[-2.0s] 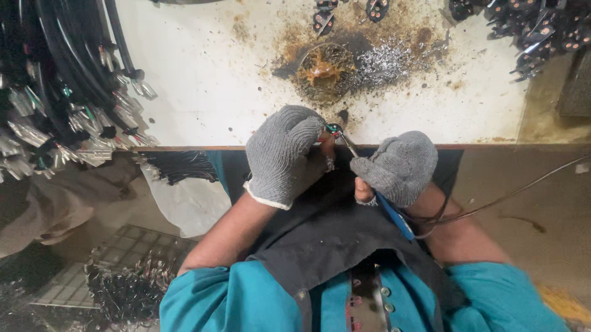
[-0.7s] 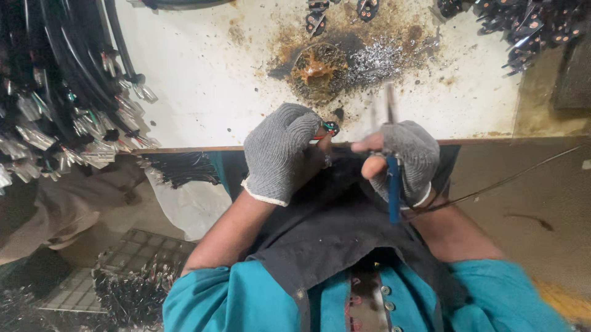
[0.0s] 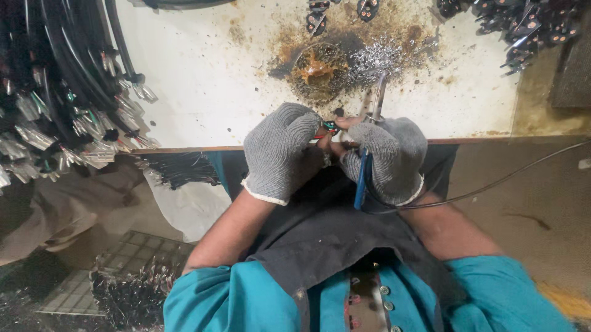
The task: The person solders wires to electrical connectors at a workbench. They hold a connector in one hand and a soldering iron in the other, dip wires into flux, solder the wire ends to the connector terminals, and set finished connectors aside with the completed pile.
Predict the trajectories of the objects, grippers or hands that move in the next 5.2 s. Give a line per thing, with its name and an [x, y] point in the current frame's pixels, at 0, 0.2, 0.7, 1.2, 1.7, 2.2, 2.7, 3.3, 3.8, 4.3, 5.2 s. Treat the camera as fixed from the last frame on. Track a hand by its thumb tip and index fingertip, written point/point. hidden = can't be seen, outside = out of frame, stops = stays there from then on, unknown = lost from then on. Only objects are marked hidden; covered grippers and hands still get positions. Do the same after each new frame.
blue-handled soldering iron: [370, 143] [371, 143] [371, 144] [371, 145] [381, 157] [384, 182] [386, 183] [382, 185] [378, 183] [382, 184] [386, 183]
right hand: [332, 140]/[342, 128] [331, 139]/[343, 128] [334, 141]/[344, 130] [333, 140]/[340, 127] [345, 166]/[351, 130] [364, 175]/[360, 166] [364, 174]/[362, 169] [360, 173]/[356, 165] [358, 178]/[356, 177] [364, 176]/[364, 168] [362, 175]/[359, 167]

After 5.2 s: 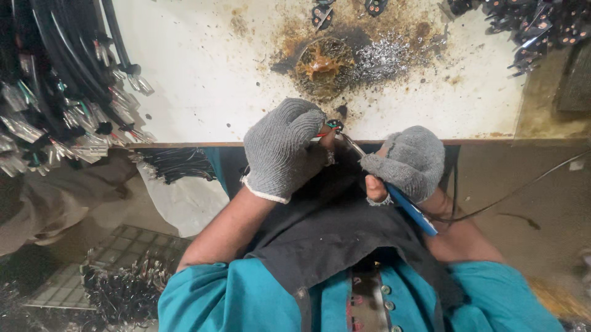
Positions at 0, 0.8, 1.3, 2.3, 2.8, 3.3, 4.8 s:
blue-handled soldering iron: [387, 184] [388, 179] [466, 67] [460, 34] [408, 127] stops
round black connector with copper terminals: hidden hidden hidden [409, 21] [372, 117] [354, 112] [359, 121]
right hand: [363, 175]/[360, 166] [360, 168]/[370, 163] [430, 44]/[449, 20] [421, 19]/[447, 9] [386, 119]/[393, 117] [374, 118]/[380, 128] [364, 129]/[368, 115]

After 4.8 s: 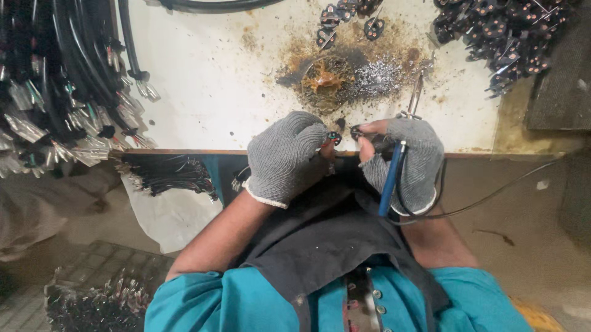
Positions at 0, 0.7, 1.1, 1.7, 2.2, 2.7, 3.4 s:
blue-handled soldering iron: [403, 143] [383, 137] [382, 144] [387, 159] [393, 146] [392, 142] [387, 163]
round black connector with copper terminals: [356, 133] [359, 118] [358, 120] [359, 123] [349, 135] [346, 128] [356, 130]
left hand: [332, 142]/[324, 138] [331, 144]/[324, 139] [331, 146]/[325, 138] [330, 153]/[327, 140] [328, 154]/[329, 137] [327, 158]/[327, 138] [330, 158]/[325, 150]
right hand: [361, 141]/[365, 128] [363, 127]/[364, 116] [365, 131]/[363, 124] [363, 145]/[363, 137] [351, 141]/[353, 128] [353, 127]/[364, 127] [341, 159]/[349, 136]

